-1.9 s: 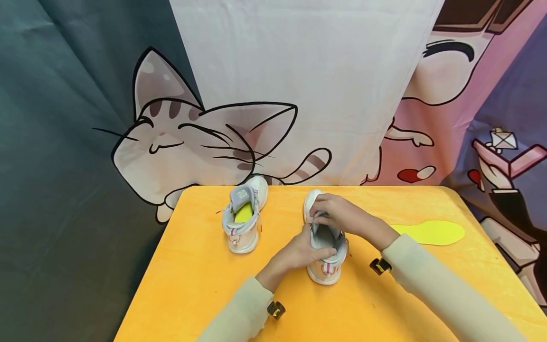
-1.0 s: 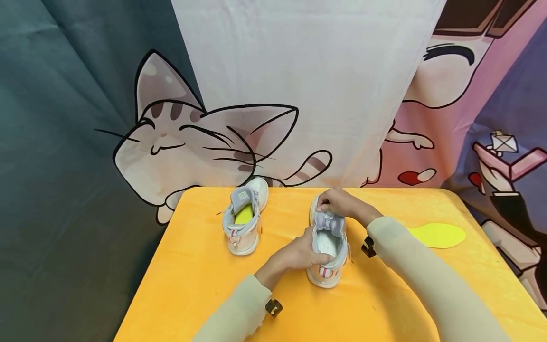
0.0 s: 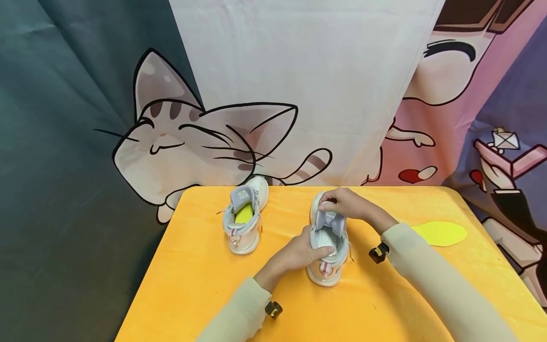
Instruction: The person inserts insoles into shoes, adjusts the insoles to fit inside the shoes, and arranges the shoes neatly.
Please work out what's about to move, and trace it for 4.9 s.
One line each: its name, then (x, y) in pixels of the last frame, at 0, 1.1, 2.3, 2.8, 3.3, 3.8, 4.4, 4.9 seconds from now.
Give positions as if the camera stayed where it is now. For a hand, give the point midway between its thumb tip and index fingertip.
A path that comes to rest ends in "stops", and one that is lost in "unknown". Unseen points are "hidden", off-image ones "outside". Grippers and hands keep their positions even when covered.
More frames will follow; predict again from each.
left hand: (327, 236) (317, 226) (320, 232) (317, 234) (312, 231) (305, 240) (295, 247) (293, 250)
right hand: (319, 210) (340, 232) (338, 238) (337, 239) (362, 241) (393, 240) (426, 241) (435, 242)

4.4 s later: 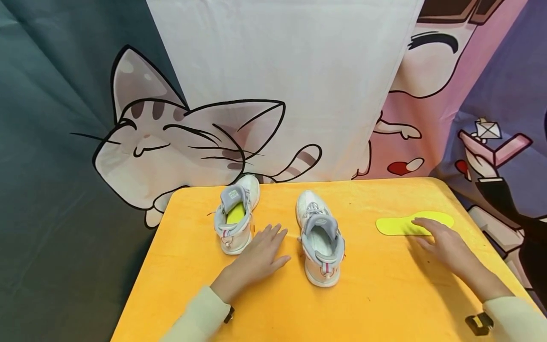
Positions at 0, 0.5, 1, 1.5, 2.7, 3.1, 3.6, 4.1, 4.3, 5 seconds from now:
yellow insole: (414, 224) (414, 224) (414, 223) (412, 219) (383, 206) (360, 204) (337, 206) (332, 213) (332, 216) (324, 207)
left hand: (288, 245) (286, 248) (283, 246) (282, 246) (287, 217) (298, 208) (316, 211) (318, 219) (318, 220) (310, 213)
right hand: (415, 233) (424, 232) (427, 231) (428, 231) (407, 206) (389, 201) (362, 199) (353, 205) (352, 204) (359, 203)

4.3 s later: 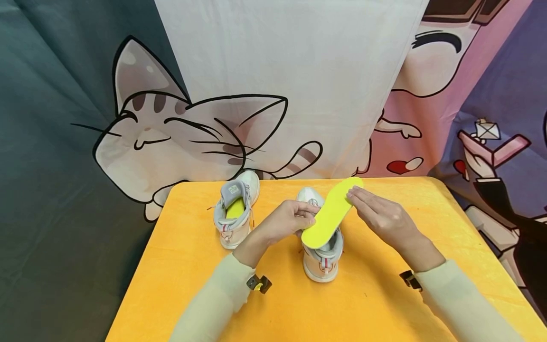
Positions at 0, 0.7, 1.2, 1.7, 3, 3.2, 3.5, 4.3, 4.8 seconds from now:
yellow insole: (333, 212) (325, 203) (326, 204) (329, 210) (322, 232) (323, 233) (330, 229) (336, 217) (335, 215)
left hand: (318, 217) (311, 209) (311, 210) (313, 218) (314, 188) (312, 187) (311, 188) (311, 195) (315, 201)
right hand: (353, 201) (360, 200) (352, 205) (348, 198) (330, 213) (328, 215) (329, 209) (332, 214) (333, 214)

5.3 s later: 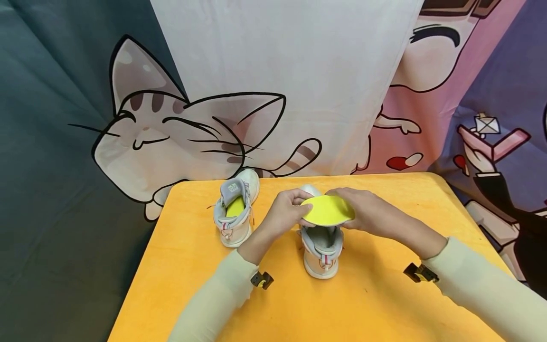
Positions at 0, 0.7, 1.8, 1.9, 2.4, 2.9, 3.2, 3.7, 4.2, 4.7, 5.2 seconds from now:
yellow insole: (338, 210) (341, 207) (365, 224) (366, 221) (363, 216) (353, 216) (349, 217) (335, 221) (328, 222) (327, 222) (339, 219)
left hand: (315, 204) (302, 202) (317, 213) (316, 212) (314, 216) (315, 216) (315, 216) (316, 218) (300, 220) stops
right hand: (334, 212) (341, 209) (366, 224) (368, 221) (369, 215) (357, 218) (352, 222) (341, 226) (333, 227) (328, 226) (342, 225)

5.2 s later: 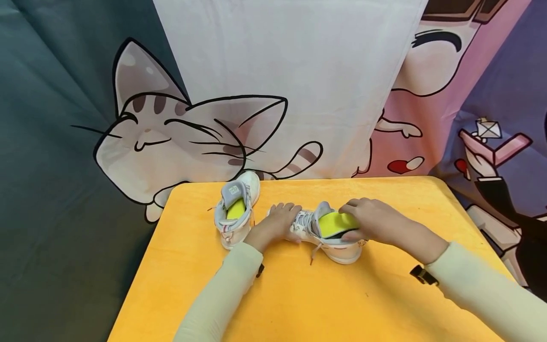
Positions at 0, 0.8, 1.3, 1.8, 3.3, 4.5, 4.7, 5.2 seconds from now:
yellow insole: (340, 222) (341, 222) (341, 222) (337, 224) (334, 224) (331, 227) stops
right hand: (343, 229) (361, 230) (361, 229) (354, 230) (340, 233) (338, 235) stops

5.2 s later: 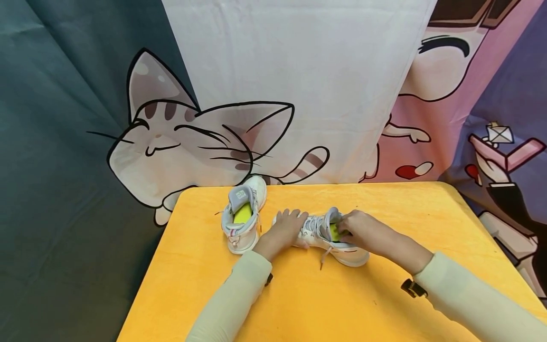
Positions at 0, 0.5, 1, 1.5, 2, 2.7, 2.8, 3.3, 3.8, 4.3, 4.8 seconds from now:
right hand: (342, 242) (344, 241) (341, 243) (334, 237) (334, 244) (332, 250) (331, 252) (334, 249) (335, 233) (329, 247) (335, 236)

